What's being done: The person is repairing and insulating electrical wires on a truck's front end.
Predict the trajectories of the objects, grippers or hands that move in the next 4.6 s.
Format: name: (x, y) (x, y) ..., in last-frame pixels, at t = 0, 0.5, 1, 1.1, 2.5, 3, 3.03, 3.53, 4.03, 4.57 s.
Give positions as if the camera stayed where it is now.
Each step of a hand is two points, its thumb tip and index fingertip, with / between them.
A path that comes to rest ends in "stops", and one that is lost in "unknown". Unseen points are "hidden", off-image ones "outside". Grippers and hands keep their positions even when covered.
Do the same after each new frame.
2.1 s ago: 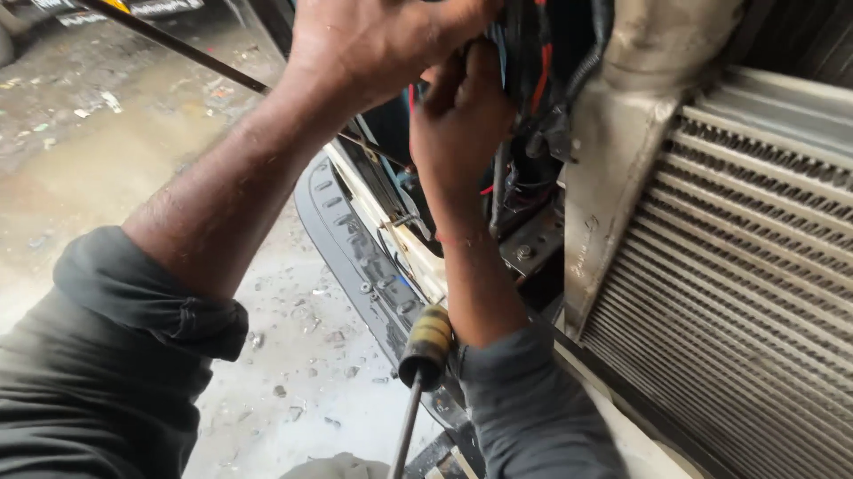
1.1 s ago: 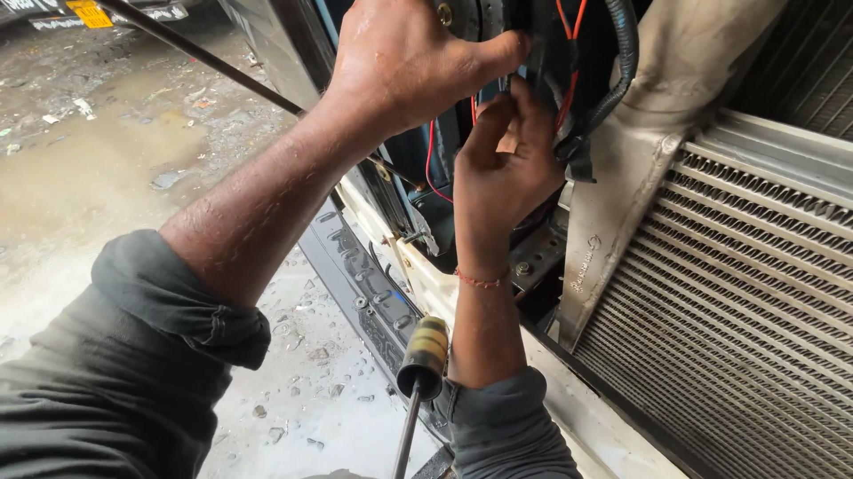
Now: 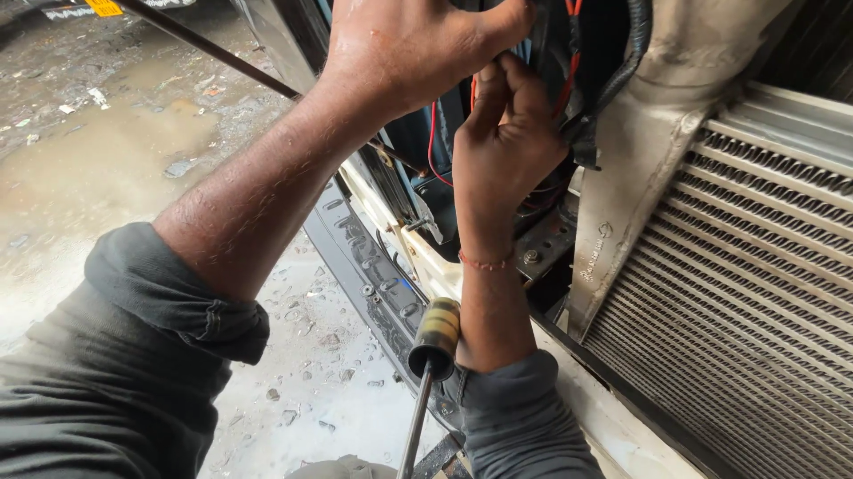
umbrella with yellow-black handle and metal shaft: (436, 339) (436, 339) (436, 339) (436, 339) (436, 339) (436, 339) (436, 339) (436, 339) (349, 353) (253, 408)
right hand: (488, 63)/(493, 53) (513, 42)/(512, 76) (503, 53)/(503, 45) (506, 55)/(506, 39) (467, 52)/(493, 59) (489, 63)/(485, 59) (489, 63)/(486, 56) (518, 136)/(527, 108) (582, 115)/(582, 93) (451, 297)/(456, 277)

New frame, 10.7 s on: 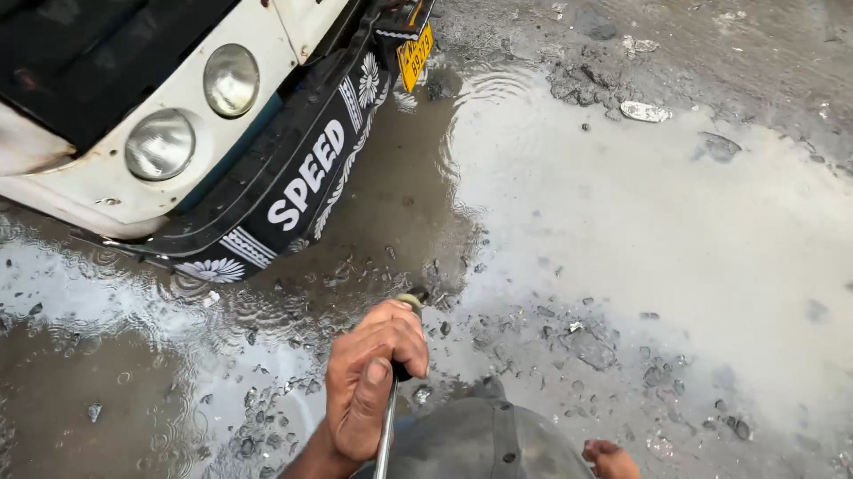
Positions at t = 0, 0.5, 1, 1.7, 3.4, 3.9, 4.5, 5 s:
umbrella with yellow-black handle and metal shaft: (403, 335) (424, 323) (394, 245) (429, 263) (457, 103) (463, 74) (473, 192) (457, 312)
white cloth bag: hidden hidden hidden outside hidden hidden (257, 141) (259, 145)
left hand: (376, 366)/(410, 383) (397, 361)/(426, 379) (384, 281)/(411, 311) (444, 288)/(450, 300) (493, 133)/(490, 143) (508, 102)/(505, 136) (518, 200)/(522, 228) (459, 332)/(462, 327)
right hand: (589, 445)/(589, 445) (577, 432)/(575, 433) (563, 351)/(563, 351) (503, 126)/(502, 123) unknown

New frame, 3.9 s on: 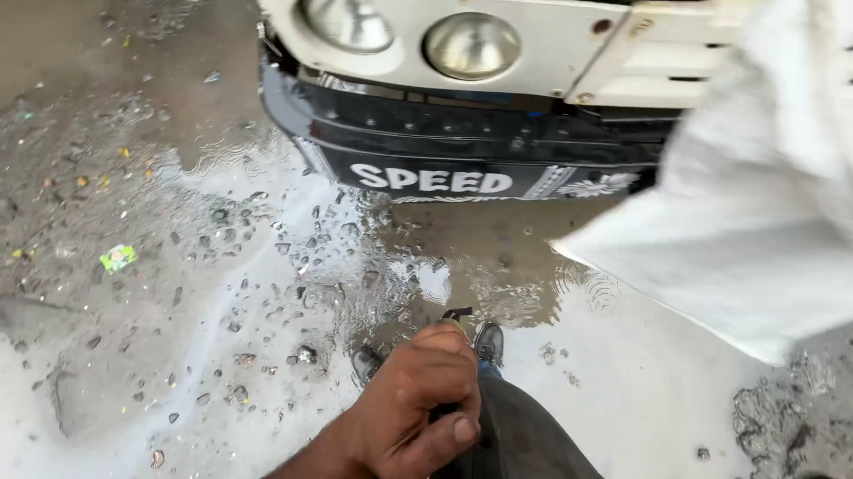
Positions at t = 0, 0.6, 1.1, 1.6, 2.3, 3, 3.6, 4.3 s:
umbrella with yellow-black handle and metal shaft: (444, 362) (295, 426) (343, 371) (400, 358) (367, 298) (359, 290) stops
white cloth bag: hidden (367, 93) (370, 96) (376, 116) (376, 116) (397, 119) (360, 148) (352, 177)
bunch of pliers with pink and yellow handles: (761, 185) (761, 185) (761, 185) (758, 195) (518, 253) (412, 217) (405, 258) (340, 219)
left hand: (470, 430)/(454, 420) outside/(351, 474) (334, 377)/(341, 377) (402, 411)/(394, 417) (429, 290)/(416, 281) (359, 205)/(345, 138) (347, 43)/(342, 41) (379, 86)/(370, 71)

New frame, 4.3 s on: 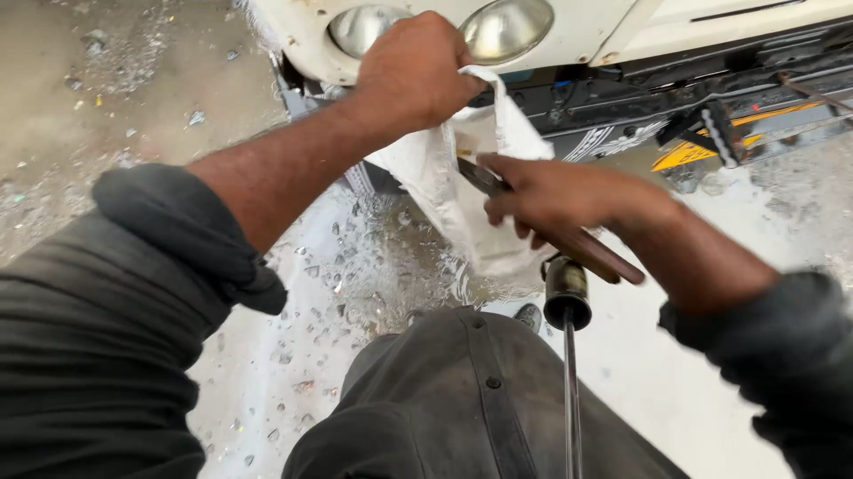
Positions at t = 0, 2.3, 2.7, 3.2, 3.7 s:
umbrella with yellow-black handle and metal shaft: (566, 293) (452, 261) (447, 264) (538, 279) (668, 295)
white cloth bag: (464, 180) (446, 74) (438, 68) stops
left hand: (478, 85)/(461, 72) (442, 314)/(491, 270) (470, 296)/(463, 271) (551, 324)/(543, 284) (715, 347)/(689, 299)
right hand: (485, 212)/(479, 167) (497, 53)/(535, 26) (532, 276)/(542, 264) (655, 220)/(661, 215) (800, 152)/(811, 126)

